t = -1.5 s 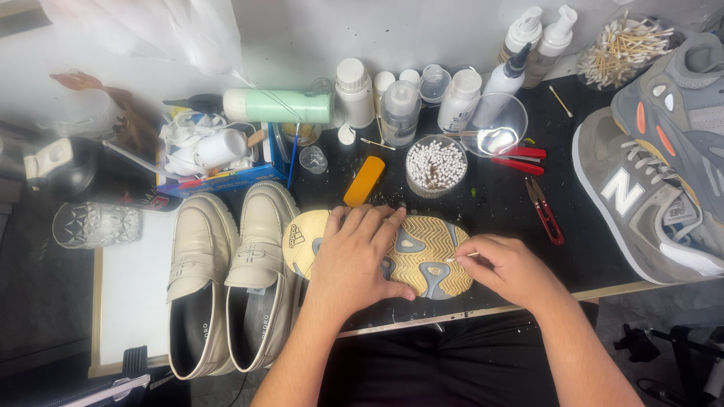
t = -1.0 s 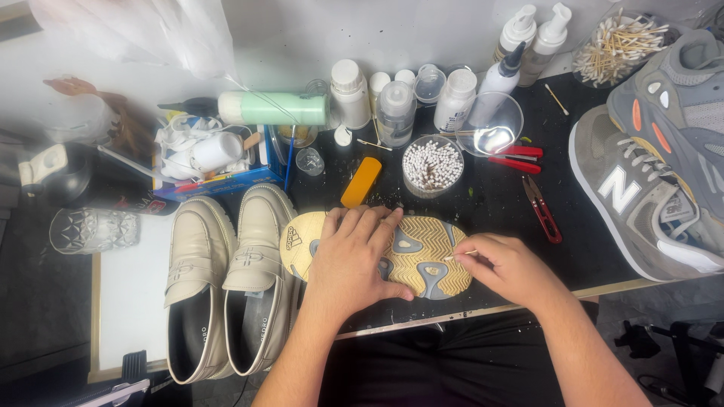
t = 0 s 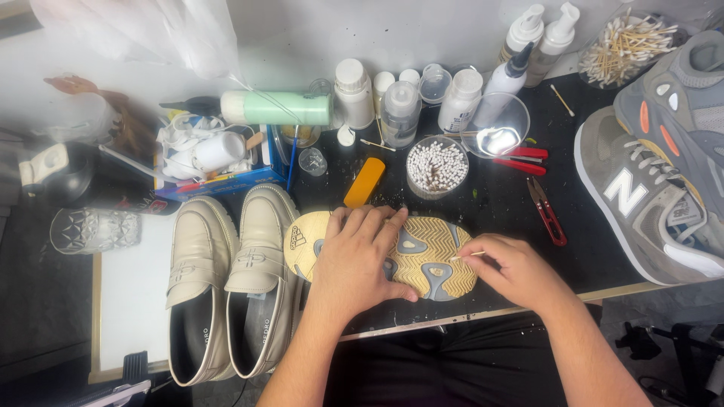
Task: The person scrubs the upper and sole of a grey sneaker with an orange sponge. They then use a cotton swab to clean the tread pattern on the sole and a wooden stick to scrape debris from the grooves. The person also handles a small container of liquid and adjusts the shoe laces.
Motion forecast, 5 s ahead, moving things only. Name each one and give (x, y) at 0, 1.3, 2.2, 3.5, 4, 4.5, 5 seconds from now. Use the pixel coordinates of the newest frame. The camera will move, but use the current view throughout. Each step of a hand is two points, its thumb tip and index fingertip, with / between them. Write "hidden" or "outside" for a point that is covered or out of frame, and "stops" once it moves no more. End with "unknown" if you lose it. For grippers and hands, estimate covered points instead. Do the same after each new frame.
cotton swab: (468, 256) (425, 89) (480, 246) (466, 255) (467, 249) (487, 231) (502, 211)
right hand: (467, 262)/(462, 254) (419, 93)/(419, 86) (475, 250)/(473, 246) (467, 254)/(466, 246) (467, 253)/(467, 246) (488, 234)/(488, 225) (540, 227)/(554, 211)

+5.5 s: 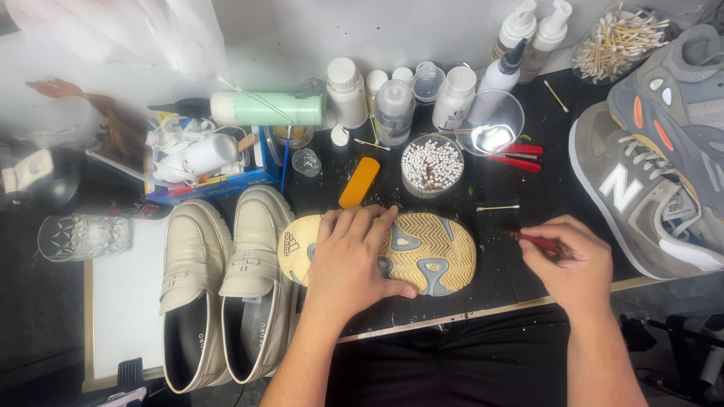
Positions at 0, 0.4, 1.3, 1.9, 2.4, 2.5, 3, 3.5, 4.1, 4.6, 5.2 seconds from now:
red thread snips: (534, 240) (518, 250) (531, 198) (506, 196) stops
thin wooden stick: hidden hidden hidden hidden hidden hidden (550, 162) (519, 205) (503, 252) (501, 254) (498, 256)
red stapler: (517, 157) (517, 157) (517, 157) (517, 157) (507, 166) (506, 171) (502, 176) stops
left hand: (413, 301)/(391, 207) (412, 300)/(390, 207) (413, 300)/(387, 206) (410, 300)/(386, 206) (411, 299)/(385, 204) (410, 299)/(384, 204) (407, 298)/(384, 205) (410, 300)/(385, 208) (411, 290)/(372, 202) stops
right hand: (521, 240)/(524, 227) (495, 253)/(496, 246) (523, 209)/(556, 189) (505, 139)/(501, 126) (504, 137)/(494, 125) (504, 134)/(494, 124) (563, 173)/(570, 171) (495, 208)/(500, 200) (463, 242)/(476, 237) (459, 242)/(471, 239) (457, 244)/(471, 241)

